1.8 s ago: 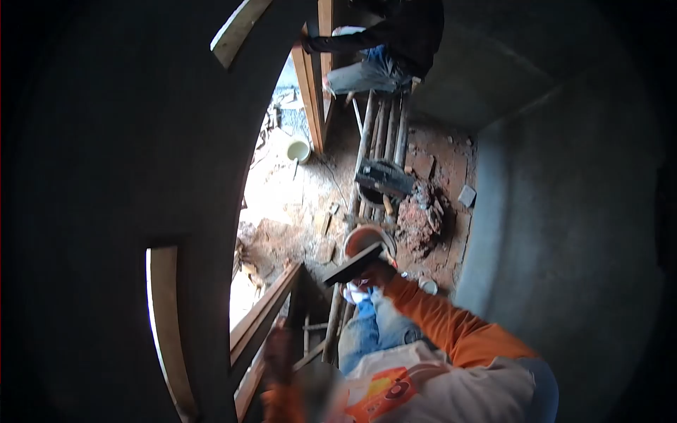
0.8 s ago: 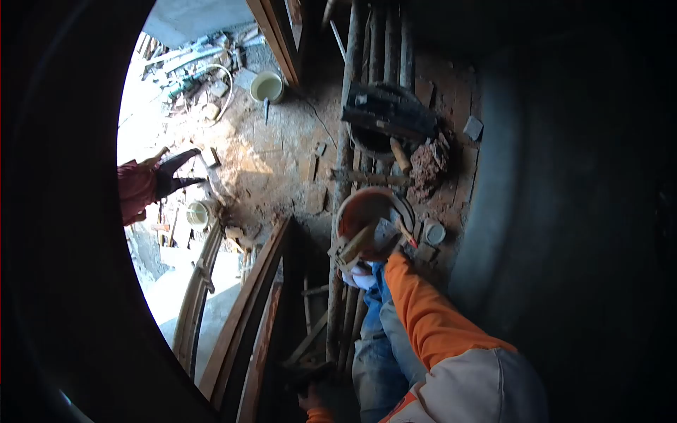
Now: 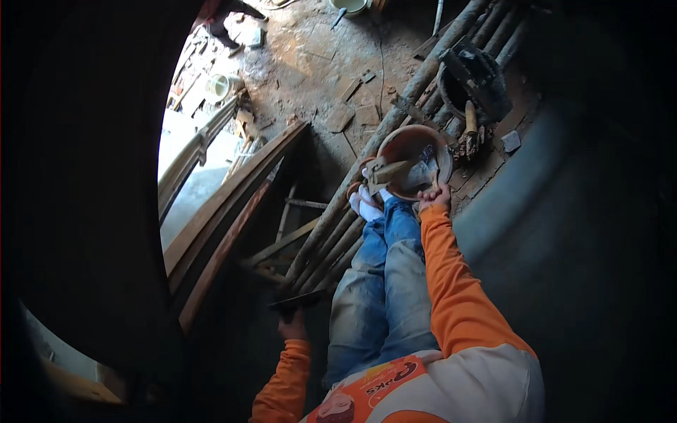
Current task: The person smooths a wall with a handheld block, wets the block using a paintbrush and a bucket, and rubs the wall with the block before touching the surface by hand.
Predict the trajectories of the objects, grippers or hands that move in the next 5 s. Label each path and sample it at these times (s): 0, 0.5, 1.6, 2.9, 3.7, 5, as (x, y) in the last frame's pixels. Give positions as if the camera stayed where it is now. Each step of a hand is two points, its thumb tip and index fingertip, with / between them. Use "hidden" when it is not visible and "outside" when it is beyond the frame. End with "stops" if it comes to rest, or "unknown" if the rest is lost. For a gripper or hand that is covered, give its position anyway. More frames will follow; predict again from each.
small black rectangular hand float: (296, 301) (308, 317) (296, 329) hidden hidden hidden
orange bucket with tools: (414, 162) (371, 200) (326, 251) hidden hidden hidden
left hand: (300, 306)/(290, 302) (310, 321)/(307, 319) (299, 331)/(297, 330) unknown
right hand: (442, 178)/(439, 190) (379, 226)/(380, 235) (373, 240)/(382, 217) unknown

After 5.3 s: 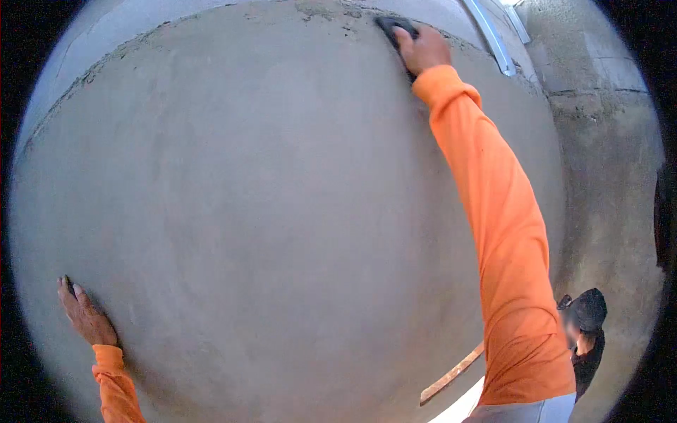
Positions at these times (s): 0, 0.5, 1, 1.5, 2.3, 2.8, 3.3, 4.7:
small black rectangular hand float: (400, 36) (348, 82) (439, 114) (474, 155) (452, 154) (381, 157) (358, 234) (366, 348)
right hand: (395, 25)/(407, 30) (350, 77)/(359, 61) (437, 108)/(448, 101) (465, 138)/(474, 138) (445, 136)/(455, 138) (382, 147)/(403, 143) (363, 242)/(383, 223) (360, 342)/(380, 332)

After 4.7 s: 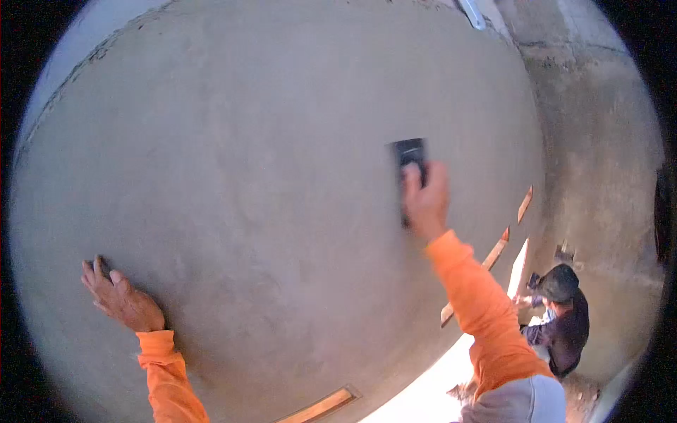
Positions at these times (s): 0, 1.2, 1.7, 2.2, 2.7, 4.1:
small black rectangular hand float: (410, 174) (458, 68) (449, 56) (476, 110) (450, 102) (461, 89)
left hand: (112, 275)/(95, 257) (95, 107)/(85, 92) (106, 72)/(97, 64) (108, 78)/(103, 64) (107, 68)/(96, 56) (112, 93)/(98, 76)
right hand: (407, 160)/(422, 156) (459, 59)/(468, 67) (446, 45)/(458, 51) (475, 95)/(482, 105) (451, 86)/(462, 92) (467, 82)/(475, 85)

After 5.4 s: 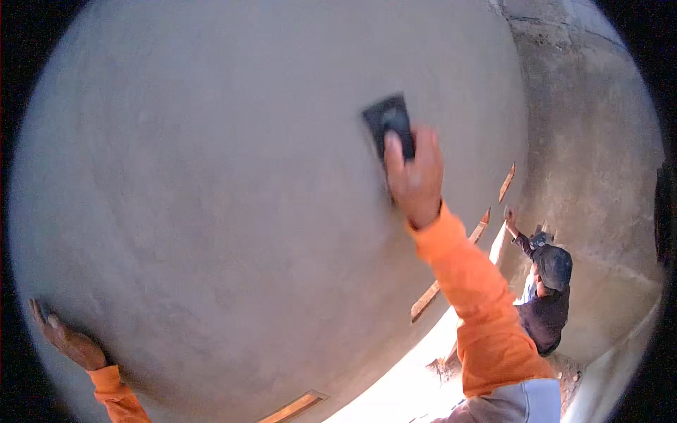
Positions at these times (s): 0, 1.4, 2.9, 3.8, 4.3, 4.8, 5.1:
small black rectangular hand float: (390, 135) (414, 198) (475, 205) (476, 119) (470, 61) (440, 19) outside
right hand: (393, 136)/(408, 131) (413, 197)/(426, 188) (480, 191)/(481, 198) (480, 118)/(484, 121) (476, 53)/(481, 59) (443, 14)/(447, 9) outside

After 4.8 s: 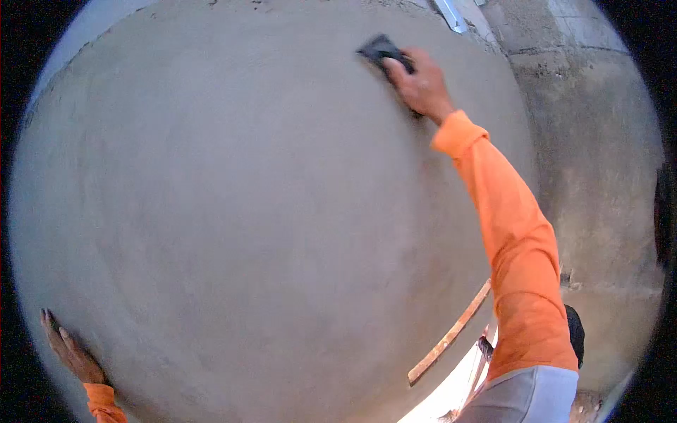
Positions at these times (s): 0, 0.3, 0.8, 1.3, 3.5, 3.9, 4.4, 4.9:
small black rectangular hand float: (388, 66) (356, 42) (427, 200) (466, 253) outside outside outside outside
left hand: (59, 325)/(44, 308) (63, 327)/(48, 309) (72, 335)/(56, 316) (72, 341)/(55, 322) outside outside outside outside
right hand: (388, 58)/(399, 49) (353, 32)/(366, 21) (427, 201)/(434, 191) (465, 244)/(467, 249) outside outside outside outside

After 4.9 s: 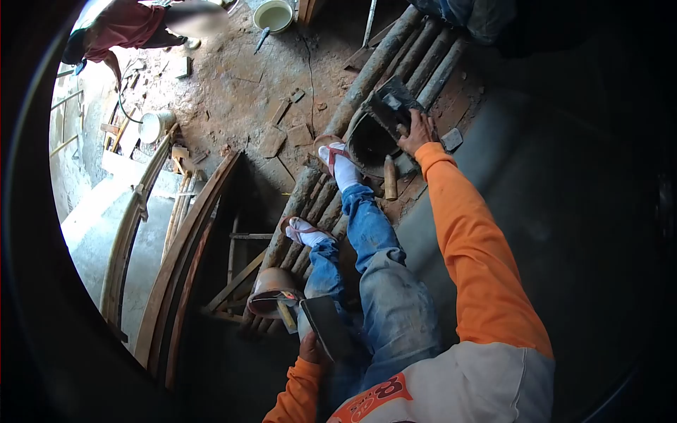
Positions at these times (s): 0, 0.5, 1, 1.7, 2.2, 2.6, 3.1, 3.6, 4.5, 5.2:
small black rectangular hand float: (329, 328) (322, 297) (296, 221) (319, 162) (371, 153) (386, 160) (352, 180) outside hidden hidden
wooden-handled pointed trowel: (389, 174) (389, 174) (395, 168) (396, 170) (414, 201) (414, 214) (426, 194) outside hidden hidden
left hand: (311, 329)/(325, 319) (305, 297)/(318, 288) (283, 220)/(291, 212) (307, 163)/(313, 157) (365, 155)/(369, 148) (377, 163)/(384, 152) (337, 179)/(355, 168) outside unknown
right hand: (403, 135)/(409, 107) (396, 162)/(410, 162) (391, 180)/(402, 173) (428, 204)/(434, 197) (417, 272)/(430, 261) (418, 293)/(434, 282) (437, 265)/(449, 258) outside unknown

